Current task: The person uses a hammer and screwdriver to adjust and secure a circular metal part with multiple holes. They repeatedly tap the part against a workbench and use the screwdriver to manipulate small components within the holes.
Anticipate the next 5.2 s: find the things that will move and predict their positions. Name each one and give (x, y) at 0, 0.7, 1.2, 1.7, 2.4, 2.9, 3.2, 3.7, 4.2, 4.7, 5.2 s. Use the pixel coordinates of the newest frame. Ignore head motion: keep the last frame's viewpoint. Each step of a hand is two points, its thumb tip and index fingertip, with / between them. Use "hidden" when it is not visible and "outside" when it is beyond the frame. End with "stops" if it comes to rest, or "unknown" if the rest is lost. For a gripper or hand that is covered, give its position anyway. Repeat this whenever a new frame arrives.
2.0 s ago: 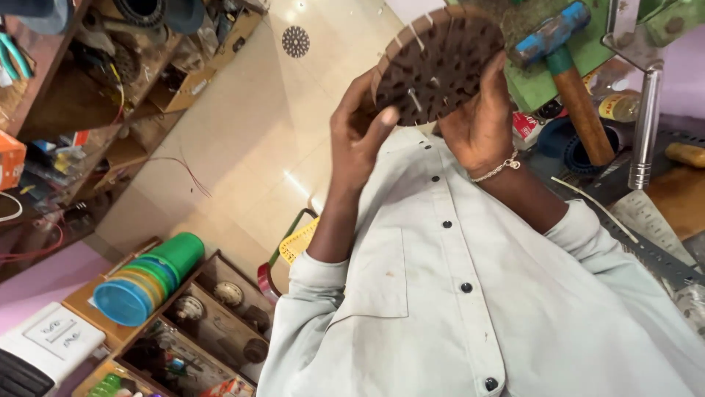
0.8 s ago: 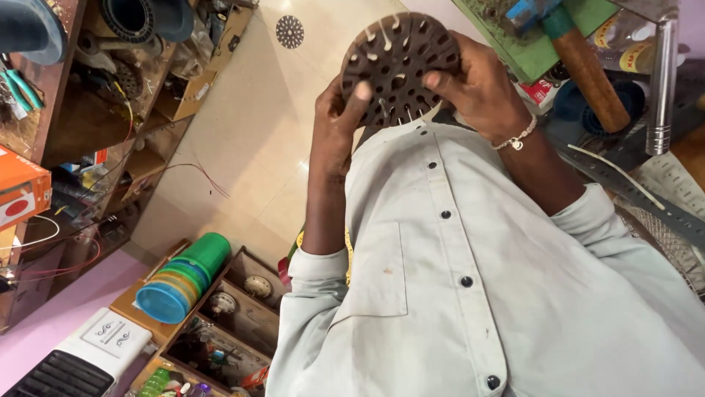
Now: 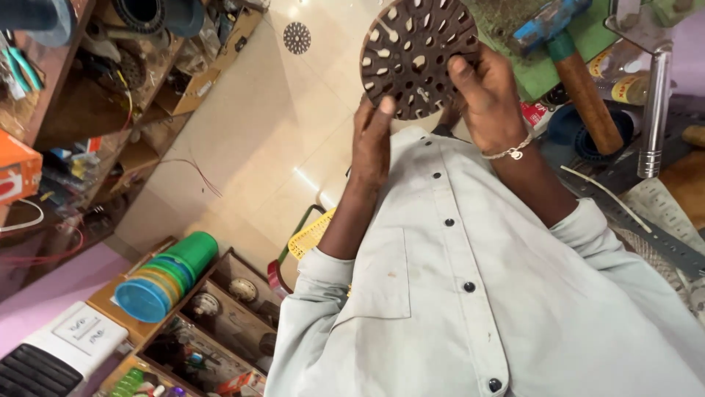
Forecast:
round slotted metal stator core: (420, 58) (400, 98) (404, 89) (398, 90) (394, 101) (394, 106) (393, 103) (412, 105) (415, 85) (411, 123) (425, 87)
left hand: (384, 97)/(393, 70) (313, 118)/(349, 63) (350, 110)/(355, 76) (374, 118)/(362, 86) (361, 93)/(363, 76) (355, 101)/(365, 87) (350, 100)/(361, 84) (366, 98)/(374, 80) (377, 106)/(373, 79) (383, 139)/(379, 112) (364, 69)/(382, 89)
right hand: (457, 62)/(436, 55) (446, 73)/(420, 80) (447, 72)/(449, 87) (418, 85)/(408, 70) (416, 84)/(405, 78) (436, 82)/(426, 76) (508, 77)/(500, 75) (489, 92)/(481, 78) (452, 88)/(435, 73) (440, 125)/(448, 110) (504, 76)/(478, 52)

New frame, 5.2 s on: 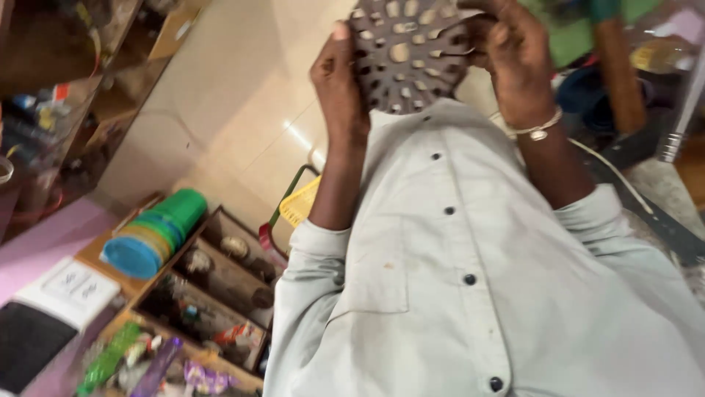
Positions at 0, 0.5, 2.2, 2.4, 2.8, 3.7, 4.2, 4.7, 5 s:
round slotted metal stator core: (408, 51) outside outside outside (390, 27) (425, 35) (424, 79) (383, 89) (390, 95)
blue-headed hammer with wooden handle: (611, 33) (564, 27) outside (530, 19) (578, 27) (550, 46) stops
left hand: (338, 29)/(360, 53) outside outside outside (359, 51)/(370, 17) (378, 73)/(380, 26) (391, 123)/(387, 81) (362, 108)/(349, 85) (379, 113)/(359, 84)
right hand: (497, 37)/(467, 8) (552, 46)/(581, 14) (523, 13)/outside (525, 32)/outside (583, 34)/(581, 19) (475, 20)/outside (431, 38)/(405, 53) (467, 23)/outside (396, 88)/(391, 58)

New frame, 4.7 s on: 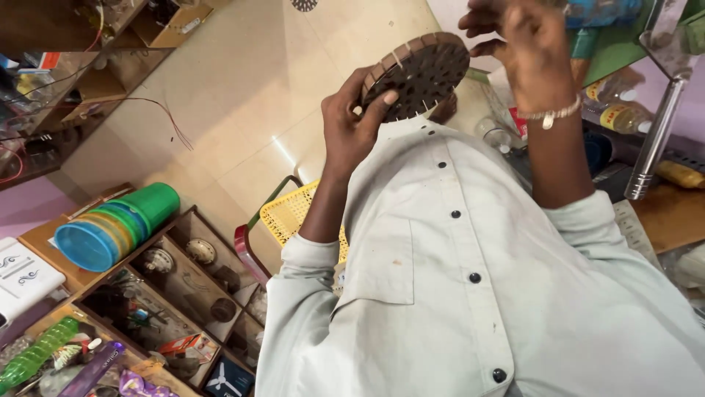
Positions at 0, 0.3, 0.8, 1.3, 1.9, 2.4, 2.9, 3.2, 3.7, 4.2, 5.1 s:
round slotted metal stator core: (416, 77) (424, 81) (412, 83) (404, 99) (407, 112) (415, 135) (414, 40) (411, 72) (406, 98) (364, 78) (342, 49)
green-handled screwdriver: hidden hidden outside outside outside outside outside outside outside outside (409, 80)
left hand: (393, 91)/(386, 67) (408, 98)/(397, 67) (389, 92)/(390, 67) (386, 104)/(382, 87) (410, 133)/(398, 107) (388, 154)/(395, 140) (335, 124)/(327, 30) (348, 98)/(351, 78) (403, 119)/(376, 84) (366, 102)/(345, 72) (342, 64)/(310, 36)
right hand: (512, 25)/(477, 1) (437, 70)/(432, 49) (431, 97)/(422, 58) (416, 116)/(415, 81) (424, 139)/(424, 101) (445, 4)/(372, 48) (439, 56)/outside (435, 94)/(433, 29) (440, 105)/(414, 69) outside (410, 89)/(407, 52)

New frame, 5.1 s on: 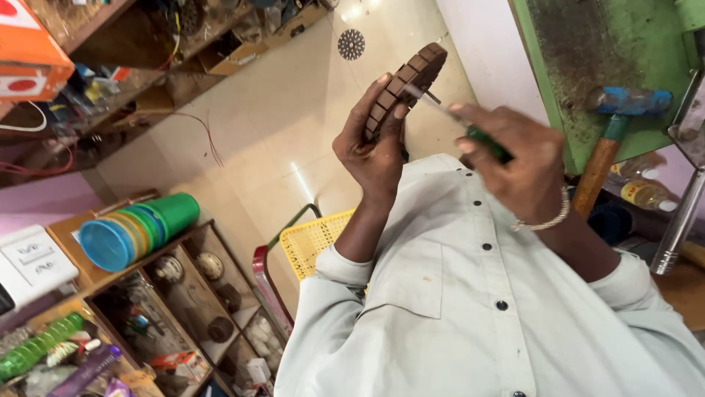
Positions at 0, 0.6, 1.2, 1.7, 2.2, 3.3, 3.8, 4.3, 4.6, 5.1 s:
round slotted metal stator core: (405, 93) (392, 84) (398, 81) (413, 89) (440, 74) (424, 81) (378, 81) (427, 105) (441, 104) (409, 87)
green-handled screwdriver: (465, 126) (447, 124) (439, 132) (449, 138) (455, 125) (470, 112) (477, 123) (498, 78) (512, 90) (463, 131)
left hand: (402, 105)/(381, 78) (392, 96)/(370, 71) (401, 100)/(387, 69) (398, 110)/(413, 77) (426, 95)/(435, 60) (424, 99)/(423, 60) (382, 88)/(366, 62) (411, 130)/(397, 96) (426, 126)/(423, 86) (395, 102)/(383, 79)
right hand: (459, 134)/(463, 104) (448, 132)/(451, 107) (437, 143)/(432, 108) (440, 148)/(432, 114) (450, 142)/(446, 104) (458, 125)/(453, 88) (476, 136)/(465, 94) (450, 106)/(466, 79) (458, 106)/(475, 89) (459, 139)/(449, 105)

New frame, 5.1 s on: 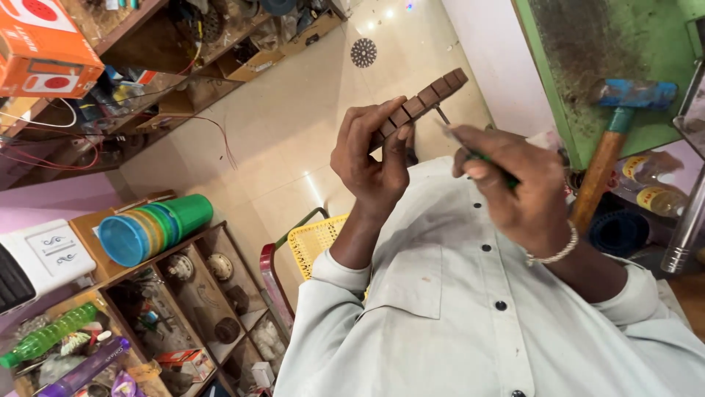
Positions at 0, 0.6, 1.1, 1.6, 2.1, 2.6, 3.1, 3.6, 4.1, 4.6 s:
round slotted metal stator core: (419, 107) (418, 104) (418, 103) (430, 107) (432, 100) (430, 102) (437, 106) (435, 105) (405, 101) (440, 131)
green-handled screwdriver: (471, 151) (449, 160) (450, 162) (436, 141) (438, 137) (447, 145) (457, 149) (455, 142) (486, 155) (535, 117)
left hand: (405, 121)/(394, 100) (403, 122)/(391, 104) (410, 126)/(406, 112) (414, 124)/(410, 105) (414, 114)/(409, 93) (413, 116)/(404, 93) (427, 115)/(420, 92) (427, 113)/(420, 91) (389, 107)/(377, 87) (406, 146)/(402, 119)
right hand: (467, 158)/(458, 125) (441, 167)/(433, 137) (451, 178)/(435, 138) (447, 172)/(442, 126) (439, 159)/(440, 118) (444, 152)/(437, 116) (456, 155)/(443, 124) (453, 146)/(448, 118) (487, 159)/(467, 130) (491, 145)/(500, 86)

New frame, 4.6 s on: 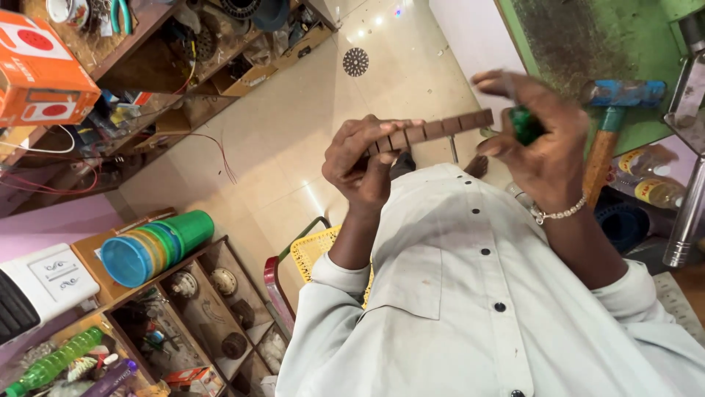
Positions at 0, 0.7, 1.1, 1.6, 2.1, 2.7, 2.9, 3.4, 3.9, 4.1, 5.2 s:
round slotted metal stator core: (430, 132) (445, 115) (438, 118) (466, 116) (489, 113) (492, 137) (488, 132) (477, 172) (445, 112) (441, 119) (431, 111)
green-handled screwdriver: (521, 114) (515, 86) (501, 104) (521, 112) (550, 110) (563, 128) (552, 120) (556, 119) (559, 118) (517, 123) (452, 127)
left hand: (397, 149)/(392, 122) (400, 98)/(401, 79) (399, 98)/(401, 82) (435, 126)/(437, 104) (405, 102)/(437, 94) (474, 146)/(486, 97) (476, 150)/(485, 108) (457, 163)/(497, 130) (429, 110)/(419, 85) (429, 116)/(426, 105) (424, 123)/(416, 103)
right hand: (478, 144)/(486, 85) (507, 92)/(482, 101) (482, 112)/(474, 111) (511, 114)/(494, 118) (537, 114)/(525, 127) (529, 142)/(535, 128) (523, 138)/(529, 126) (497, 135)/(471, 138) (560, 91)/(543, 81) (504, 130)/(504, 114) (459, 142)/(459, 123)

